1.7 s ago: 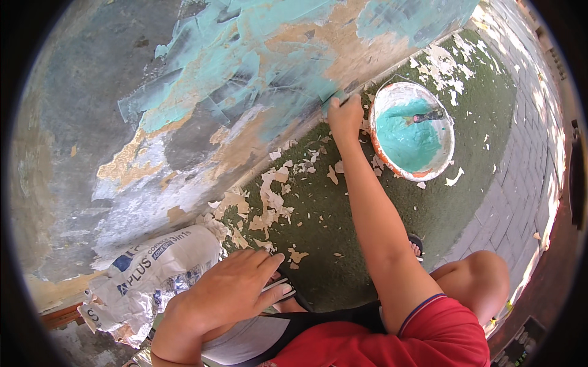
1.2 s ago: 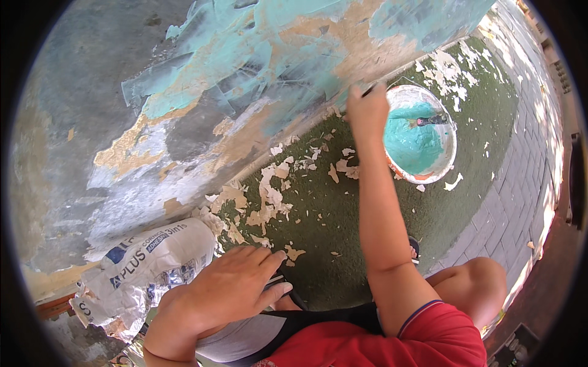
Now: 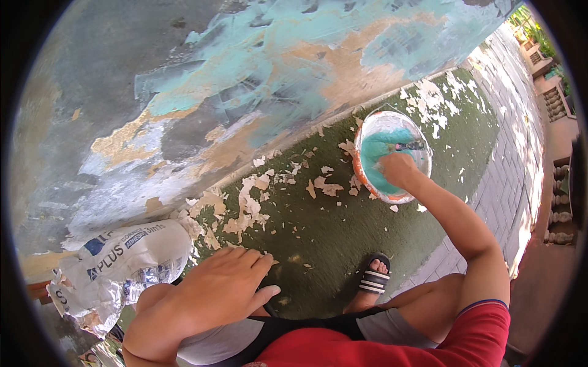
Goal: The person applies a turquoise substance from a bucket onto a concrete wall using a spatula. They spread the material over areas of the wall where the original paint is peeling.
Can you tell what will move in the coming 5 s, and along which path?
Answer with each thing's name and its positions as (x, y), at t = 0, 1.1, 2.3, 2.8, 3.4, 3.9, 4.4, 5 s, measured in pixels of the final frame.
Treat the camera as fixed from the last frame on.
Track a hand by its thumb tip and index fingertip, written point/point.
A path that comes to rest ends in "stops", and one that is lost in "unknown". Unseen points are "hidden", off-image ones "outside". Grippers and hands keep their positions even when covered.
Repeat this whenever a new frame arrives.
flat rectangular putty spatula: (379, 164) (412, 142) (286, 133) (265, 126) (259, 125) (273, 92) (264, 96) (274, 98)
left hand: (274, 291)/(267, 260) (263, 297)/(254, 265) (259, 303)/(252, 272) (254, 302)/(248, 271) (254, 299)/(242, 280) (255, 300)/(249, 271) (257, 298)/(247, 278) (262, 299)/(256, 270)
right hand: (388, 172)/(387, 172) (426, 136)/(426, 143) (321, 111)/(305, 118) (295, 123)/(282, 100) (274, 125)/(272, 114) (293, 94)/(289, 82) (293, 93)/(285, 84) (296, 102)/(293, 90)

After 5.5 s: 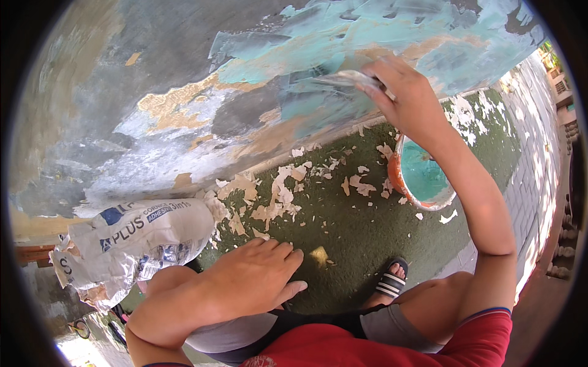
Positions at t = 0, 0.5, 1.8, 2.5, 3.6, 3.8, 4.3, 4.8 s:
flat rectangular putty spatula: (345, 80) (300, 103) (297, 136) (293, 139) (288, 125) (296, 123) (287, 127) (286, 123)
right hand: (366, 88)/(365, 76) (318, 106)/(322, 98) (301, 149)/(302, 138) (298, 153)/(298, 140) (294, 140)/(293, 127) (300, 134)/(301, 123) (289, 136)/(290, 125) (289, 138)/(288, 125)

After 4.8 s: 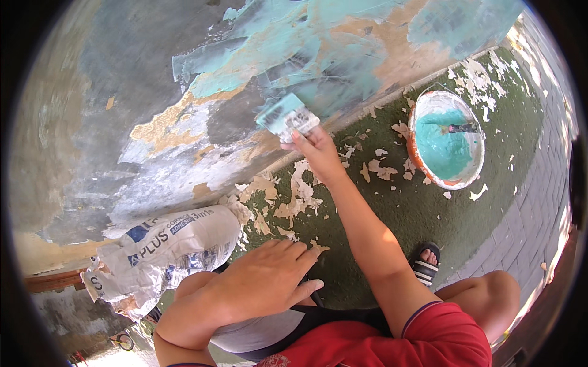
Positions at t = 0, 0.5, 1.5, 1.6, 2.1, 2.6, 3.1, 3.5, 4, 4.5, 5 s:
flat rectangular putty spatula: (288, 119) (316, 124) (324, 134) (310, 127) (305, 135) (291, 143) (277, 139) (270, 149) (276, 149) (328, 117) (340, 96)
right hand: (293, 133)/(291, 121) (321, 134)/(316, 124) (325, 145)/(322, 137) (314, 139)/(311, 129) (309, 144)/(308, 134) (295, 149)/(295, 142) (275, 146)/(277, 142) (275, 159)/(274, 149) (284, 160)/(290, 152) (333, 128)/(335, 124) (345, 103)/(347, 93)

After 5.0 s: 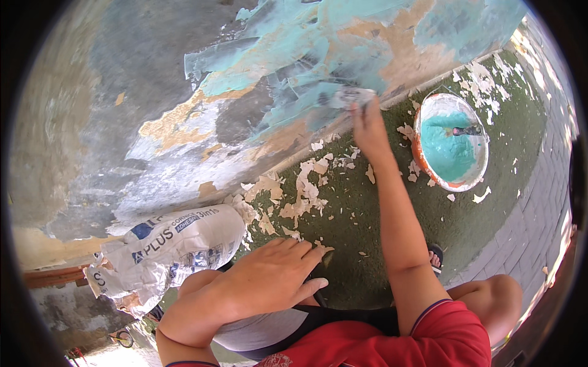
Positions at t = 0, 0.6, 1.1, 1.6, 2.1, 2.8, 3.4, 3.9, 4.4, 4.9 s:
flat rectangular putty spatula: (347, 97) (329, 115) (278, 141) (361, 112) (366, 111) (451, 141) (449, 145) (437, 155) (447, 139) (461, 128)
left hand: (324, 282)/(320, 250) (326, 282)/(322, 250) (329, 282)/(325, 250) (328, 284)/(325, 250) (325, 282)/(323, 250) (328, 278)/(324, 243) (329, 277)/(326, 244) (333, 277)/(328, 244) (326, 289)/(320, 259) (309, 304)/(306, 268)
right hand: (352, 104)/(355, 95) (337, 115)/(337, 105) (292, 142)/(298, 134) (368, 120)/(370, 112) (364, 116)/(368, 111) (464, 147)/(461, 141) (457, 154)/(454, 152) (448, 159)/(449, 158) (453, 144)/(460, 145) (476, 126)/(470, 124)

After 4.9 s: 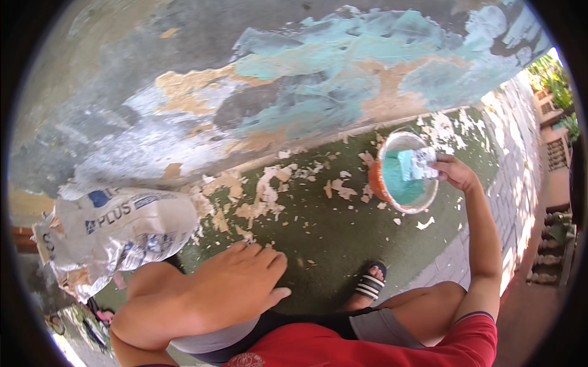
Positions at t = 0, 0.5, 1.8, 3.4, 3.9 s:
flat rectangular putty spatula: (418, 164) (331, 167) (248, 131) (251, 136) (247, 132)
left hand: (285, 292)/(281, 256) (300, 296)/(292, 271) (290, 292)/(282, 275) (294, 288)/(284, 273) (294, 286)/(286, 272)
right hand: (432, 165)/(426, 162) (354, 166)/(340, 158) (272, 125)/(269, 128) (273, 138)/(272, 138) (269, 132)/(269, 134)

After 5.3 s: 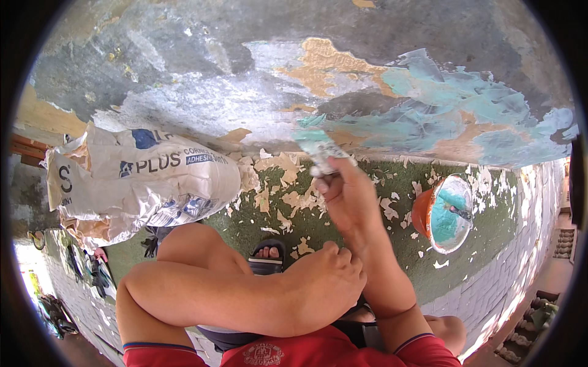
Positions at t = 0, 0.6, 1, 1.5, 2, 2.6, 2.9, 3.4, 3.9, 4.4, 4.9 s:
flat rectangular putty spatula: (321, 150) (303, 129) (305, 142) (306, 151) (291, 142) (314, 124) (326, 136) (369, 131) (376, 126) (367, 141) (375, 124)
left hand: (349, 299)/(343, 280) (340, 320)/(325, 297) (343, 316)/(332, 300) (343, 319)/(327, 302) (350, 322)/(335, 300) (337, 321)/(323, 301) (337, 321)/(321, 301) (351, 307)/(328, 289) (358, 300)/(349, 267) (358, 304)/(338, 279) (353, 301)/(335, 277)
right hand: (332, 156)/(326, 152) (295, 128)/(293, 129) (298, 141)/(296, 139) (297, 152)/(295, 148) (282, 147)/(285, 141) (301, 134)/(311, 128) (328, 158)/(335, 144) (376, 160)/(376, 142) (377, 157)/(363, 158) (374, 185)/(399, 140) (393, 148)/(411, 123)

